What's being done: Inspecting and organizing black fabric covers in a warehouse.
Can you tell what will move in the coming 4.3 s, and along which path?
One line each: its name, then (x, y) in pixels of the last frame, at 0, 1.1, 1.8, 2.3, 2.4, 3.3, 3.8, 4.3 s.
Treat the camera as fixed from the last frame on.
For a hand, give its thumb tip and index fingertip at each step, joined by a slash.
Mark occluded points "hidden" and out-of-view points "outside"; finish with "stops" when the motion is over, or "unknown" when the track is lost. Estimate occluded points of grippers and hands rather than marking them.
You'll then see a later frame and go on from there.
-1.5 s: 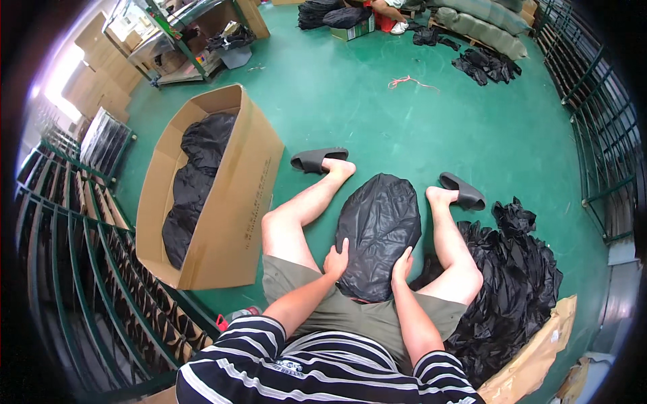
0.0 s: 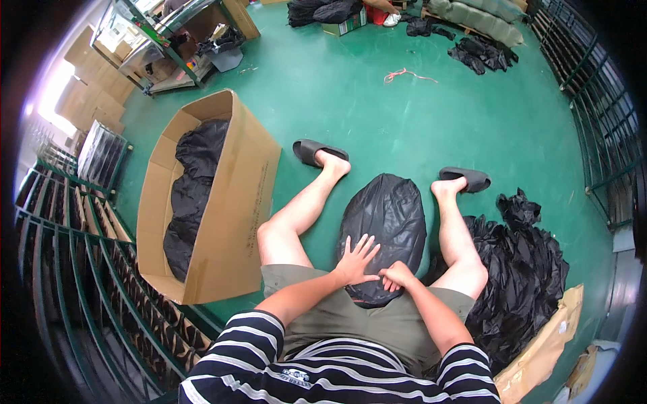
black fabric cover: hidden hidden (534, 274) (380, 229) (361, 241) (333, 220) (338, 243) (340, 251)
left hand: (378, 279)/(378, 246) (370, 296)/(382, 263) (378, 298)/(389, 268) (368, 201)/(394, 200) unknown
right hand: (380, 274)/(384, 283) (469, 256)/(468, 253) (533, 272)/(533, 278) (358, 295)/(367, 291) (334, 302)/(336, 293) (393, 249)/(385, 234) (404, 233)/(372, 231) (415, 263)/(388, 250)

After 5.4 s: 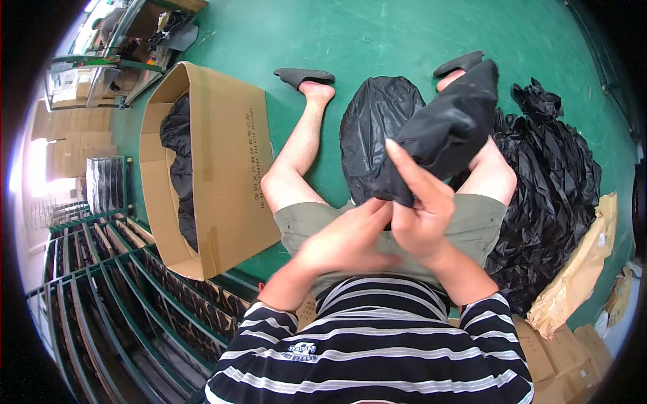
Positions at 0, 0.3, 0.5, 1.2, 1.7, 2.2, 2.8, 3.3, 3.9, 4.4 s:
black fabric cover: (443, 131) (366, 176) (385, 186) (382, 220) (412, 222) (404, 227) (379, 226) (384, 275) (382, 264) (386, 142)
left hand: (394, 252)/(404, 205) (374, 185)/(333, 161) (368, 182)/(377, 155) (383, 222)/(382, 220) (366, 196)/(405, 207) (352, 246)/(385, 262) unknown
right hand: (399, 186)/(390, 146) (384, 197)/(393, 155) (402, 207)/(404, 158) (415, 228)/(413, 209) (436, 162)/(438, 176) (473, 187)/(462, 185) (492, 222)/(467, 215) (451, 262)/(439, 263) (457, 279)/(471, 280) (429, 97)/(413, 94)

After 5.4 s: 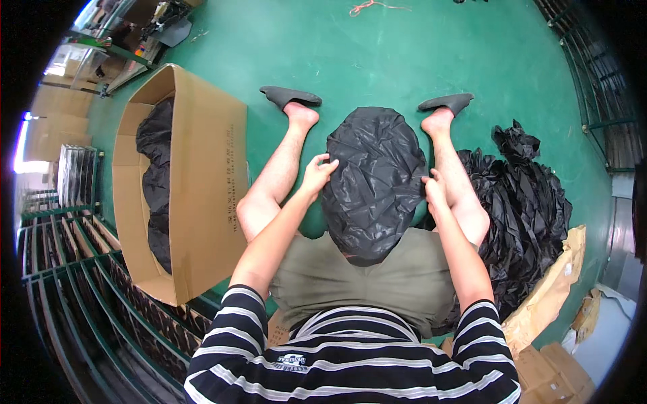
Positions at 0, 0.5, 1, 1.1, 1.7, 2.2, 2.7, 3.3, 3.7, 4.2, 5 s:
left hand: (338, 162)/(332, 158) (331, 176)/(329, 183) (329, 188)/(327, 199) (330, 190)/(328, 201) (321, 192)/(317, 193) (341, 174)/(322, 166) (351, 202)/(350, 181) (447, 373)/outside (174, 391)/(162, 394) (184, 223)/(184, 211) (259, 102)/(272, 92)
right hand: (423, 179)/(430, 171) (413, 199)/(426, 181) (406, 211)/(419, 187) (408, 214)/(420, 192) (350, 233)/(350, 201) (351, 253)/(350, 215) (349, 252)/(344, 220) (352, 246)/(348, 213) stops

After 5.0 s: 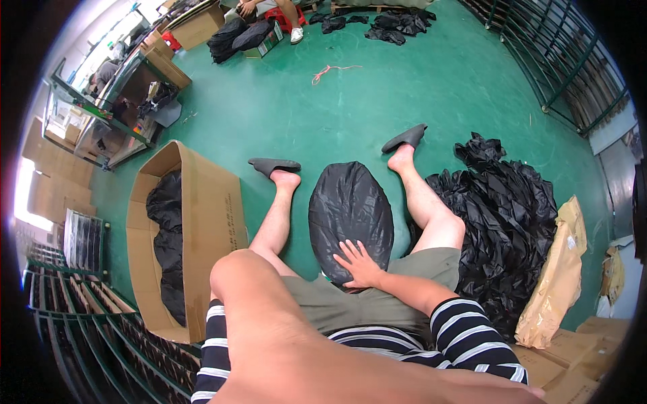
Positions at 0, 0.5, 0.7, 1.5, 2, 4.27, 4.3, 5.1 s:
left hand: (250, 174)/(259, 165) (242, 166)/(252, 156) (392, 276)/(415, 250) (348, 265)/(343, 265) (361, 286)/(356, 284) (366, 294)/(354, 294) (366, 294)/(355, 294) (370, 288)/(357, 288)

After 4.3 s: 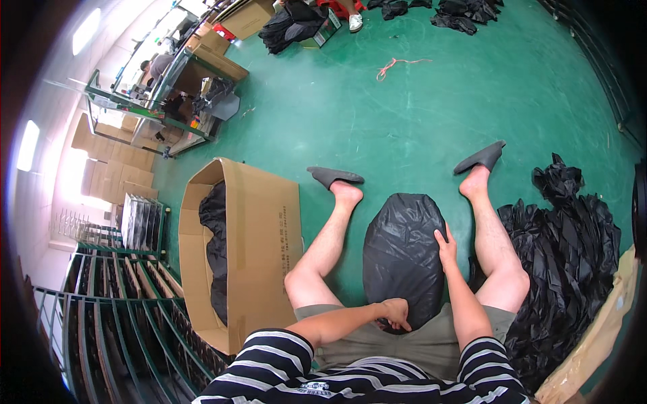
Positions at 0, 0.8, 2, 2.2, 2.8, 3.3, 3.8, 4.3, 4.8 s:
left hand: (409, 330)/(398, 328) (415, 325)/(402, 321) (400, 272)/(386, 252) (398, 267)/(383, 246) (395, 275)/(395, 258) (396, 281)/(397, 265) (398, 284)/(399, 268) (397, 280)/(398, 263) (398, 286)/(402, 270)
right hand: (436, 231)/(444, 223) (403, 271)/(412, 245) (401, 290)/(412, 262) (399, 287)/(411, 256) (401, 305)/(412, 299) (397, 315)/(411, 315) stops

